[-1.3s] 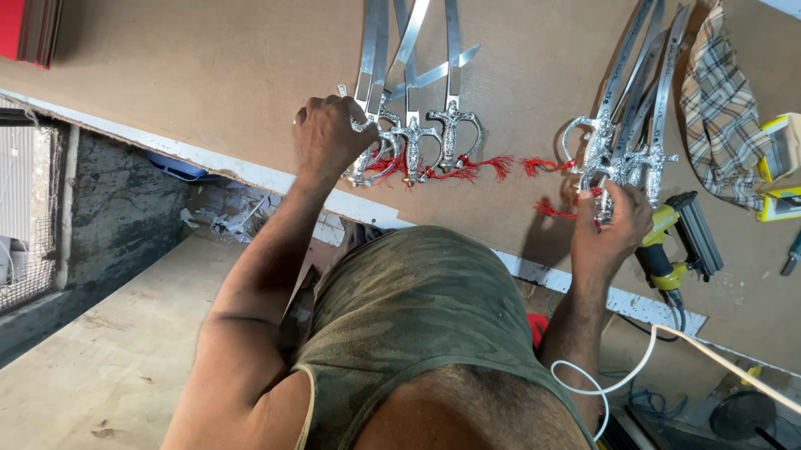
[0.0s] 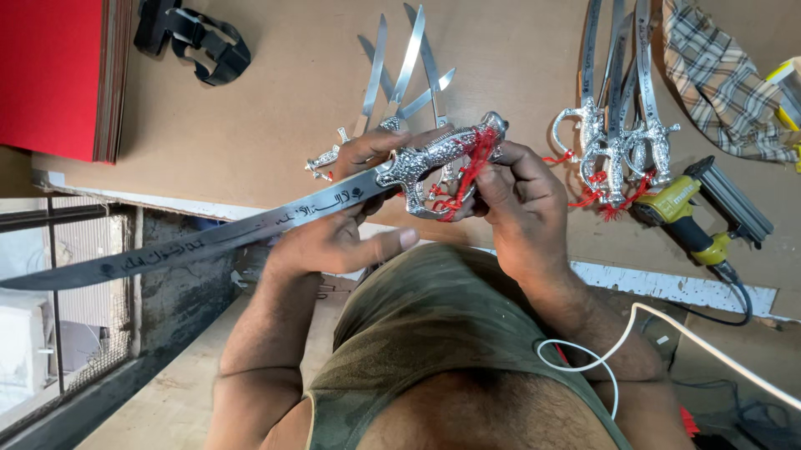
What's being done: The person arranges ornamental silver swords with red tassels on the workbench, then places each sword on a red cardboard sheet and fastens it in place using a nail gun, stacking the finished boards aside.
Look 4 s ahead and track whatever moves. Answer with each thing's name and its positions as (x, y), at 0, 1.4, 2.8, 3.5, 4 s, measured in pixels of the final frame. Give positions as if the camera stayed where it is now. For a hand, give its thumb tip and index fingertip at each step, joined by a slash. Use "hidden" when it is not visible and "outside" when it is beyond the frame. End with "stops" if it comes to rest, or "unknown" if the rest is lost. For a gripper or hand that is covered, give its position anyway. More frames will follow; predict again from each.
silver sword with red tassel: (319, 204) (331, 187) (355, 159) (413, 179) (465, 196)
left hand: (415, 233)/(403, 137) (412, 189)/(403, 147) (405, 160)/(405, 138) (460, 183)/(454, 160) (511, 192)/(500, 175)
right hand: (491, 173)/(481, 150) (472, 236)/(465, 219) (489, 238)/(479, 226) (569, 287)/(540, 249) (594, 285)/(568, 269)

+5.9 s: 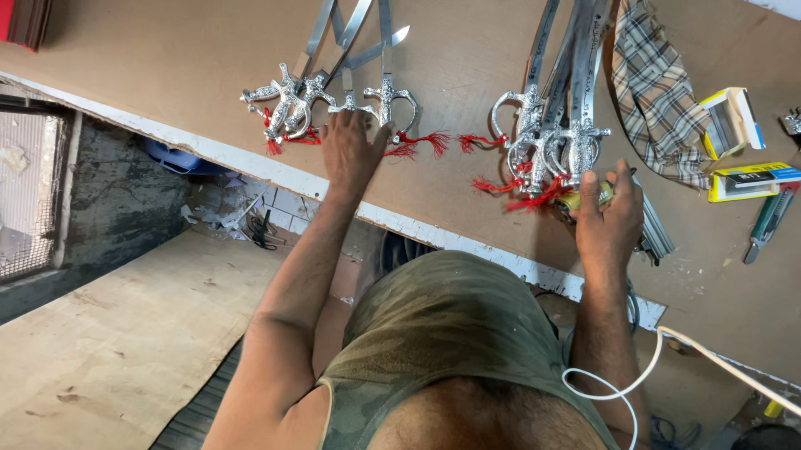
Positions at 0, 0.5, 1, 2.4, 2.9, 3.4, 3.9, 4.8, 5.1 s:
silver sword with red tassel: (387, 60) (408, 77) (473, 91) (574, 101) hidden hidden hidden hidden hidden
silver sword with red tassel: (347, 75) (347, 75) (347, 75) (388, 101) (363, 189) (332, 193) (348, 196) (588, 87) (590, 44)
left hand: (401, 116)/(374, 110) (430, 122)/(402, 84) (475, 195)/(451, 115) (408, 132)/(405, 106) (478, 217)/(447, 178) (463, 225)/(424, 185) (460, 233)/(430, 195) (358, 92)/(333, 63) (327, 80)/(311, 60)
right hand: (588, 177)/(616, 166) (516, 200)/(528, 175) (476, 246)/(476, 230) (542, 171)/(552, 155) (493, 223)/(532, 184) (533, 284)/(542, 243) (504, 250)/(504, 246) (565, 140)/(580, 138) (509, 168)/(529, 150)

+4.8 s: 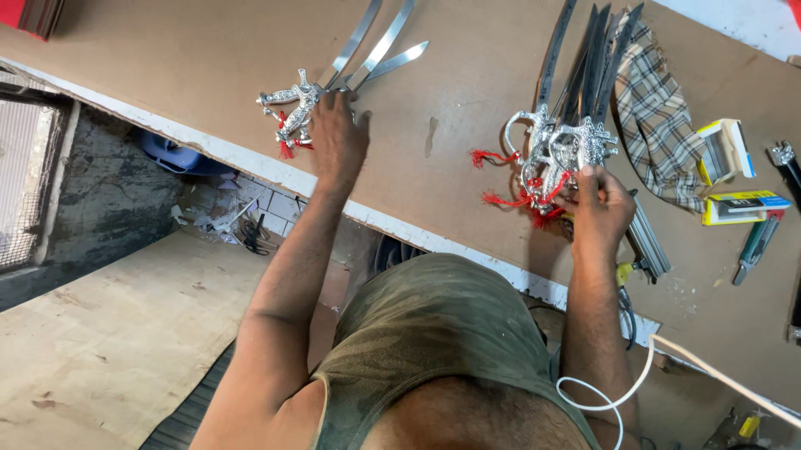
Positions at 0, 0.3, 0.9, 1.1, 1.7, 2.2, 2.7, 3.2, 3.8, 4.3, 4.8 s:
silver sword with red tassel: (597, 110) (601, 71) (601, 71) (601, 71) (601, 71) (601, 71) (601, 71) (601, 71) (601, 71) (601, 71) hidden
silver sword with red tassel: (334, 72) (336, 65) (336, 67) (356, 53) (308, 13) (319, 25) (324, 35) (324, 39) (328, 47) (318, 37) (565, 66)
silver sword with red tassel: (357, 79) (357, 79) (357, 79) (357, 79) (357, 79) (357, 79) (357, 79) (357, 79) (357, 79) (357, 79) (334, 86)
left hand: (381, 102)/(360, 72) (350, 88)/(336, 68) (360, 91)/(357, 75) (354, 78)/(362, 67) (324, 28)/outside (341, 47)/(348, 21) (342, 51)/(350, 27) (342, 53)/(347, 30) (346, 64)/(355, 48) (344, 54)/(348, 26) (341, 95)/(321, 54)
right hand: (579, 158)/(591, 157) (523, 183)/(542, 166) (416, 182)/(430, 161) (412, 170)/(430, 147) (385, 149)/(391, 138) (363, 161)/(371, 143) (373, 163)/(375, 150) (354, 174)/(366, 152) (373, 162)/(368, 152) (384, 149)/(391, 127) (561, 111)/(552, 127)

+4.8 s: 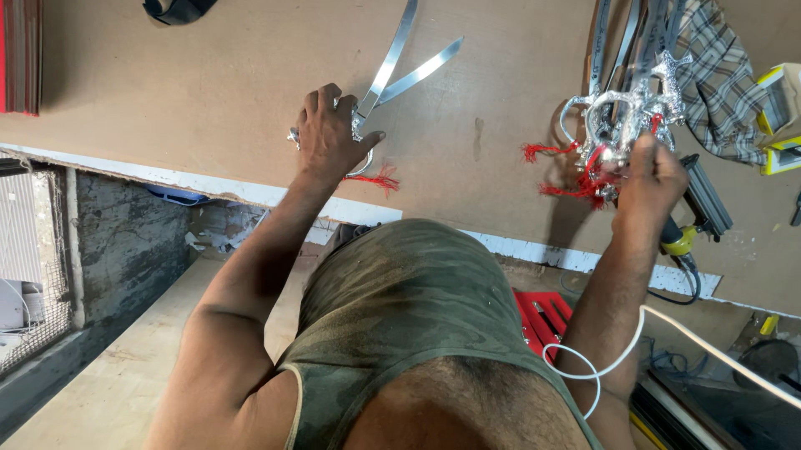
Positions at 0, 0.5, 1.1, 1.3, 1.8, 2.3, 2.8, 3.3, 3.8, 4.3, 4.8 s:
silver sword with red tassel: (373, 103) (356, 99) (396, 92) (434, 95) (580, 140) (613, 171) (576, 192) (600, 296) (565, 229) (558, 228) (541, 218)
silver sword with red tassel: (367, 105) (371, 98) (384, 93) (422, 95) (441, 72) (465, 70) stops
bunch of silver swords: (626, 85) (638, 77) (704, 25) (695, 39) stops
left hand: (392, 124)/(365, 84) (388, 99)/(372, 91) (415, 74)/(430, 61) (459, 80)/(462, 60) (502, 56)/(466, 24) (677, 182)/(663, 166) (641, 201)/(637, 182) (668, 281)/(655, 238) (618, 220)/(608, 183) (619, 227)/(610, 198) (594, 218)/(594, 200)
right hand: (650, 109)/(630, 122) (549, 137)/(615, 108) (617, 56)/outside (524, 67)/(545, 29) (577, 155)/(579, 134) (710, 231)/(664, 199) (666, 287)/(666, 265) (681, 282)/(736, 281) (680, 286)/(698, 269) (644, 302)/(623, 284) (619, 281)/(611, 274)

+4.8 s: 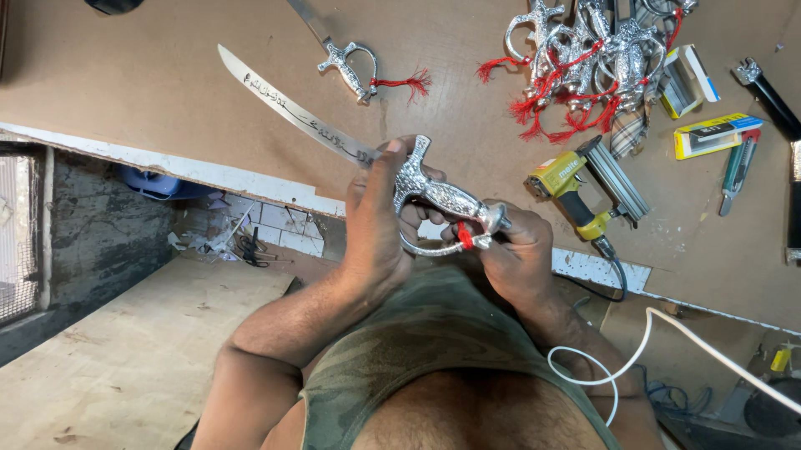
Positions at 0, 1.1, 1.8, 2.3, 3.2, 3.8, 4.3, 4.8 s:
silver sword with red tassel: (354, 150) (389, 135) (330, 106) (330, 106) (399, 99) outside outside outside
silver sword with red tassel: (320, 34) (304, 29) outside (303, 24) (406, 137) outside (365, 0) (365, 0)
left hand: (392, 144)/(419, 140) (351, 41)/(294, 4) (316, 35)/outside (276, 55)/(306, 54) (278, 159)/(269, 142) outside outside outside
right hand: (465, 230)/(459, 225) (446, 146)/(474, 123) (331, 132)/(336, 118) (326, 177)/(326, 181) (387, 146)/(427, 77) outside (365, 145)/(384, 122) (348, 123)/(364, 85)

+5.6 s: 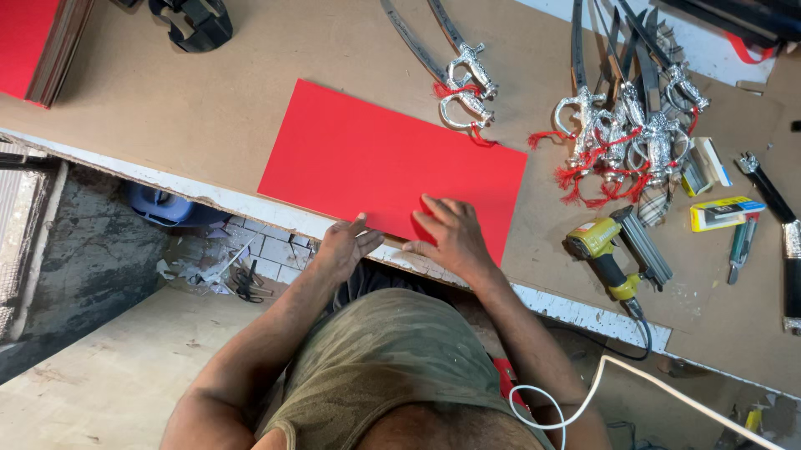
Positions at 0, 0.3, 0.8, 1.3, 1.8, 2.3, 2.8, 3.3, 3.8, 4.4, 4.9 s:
silver sword with red tassel: (433, 69) (437, 72) (433, 59) (387, 148) (402, 196) (387, 188) (391, 181) (392, 178) (391, 181) (384, 196) (385, 197)
red cardboard sheet: (393, 171) (384, 151) (396, 152) stops
left hand: (373, 185)/(389, 191) (375, 166)/(389, 183) (370, 127)/(369, 107) (337, 120)/(349, 125) (314, 88)/(341, 112) (313, 92)/(314, 113) (342, 136)/(332, 101) (352, 124)/(336, 81) (349, 125)/(341, 87) (347, 139)/(341, 104) (345, 143)/(339, 107)
right hand: (384, 238)/(395, 190) (444, 35)/(464, 1) (357, 37)/(365, 33) (419, 3)/outside (461, 141)/(469, 137) (431, 137)/(454, 127) (438, 132)/(452, 121) (343, 171)/(374, 127) (445, 143)/(453, 131) (444, 168)/(450, 156) (440, 163)/(446, 152)

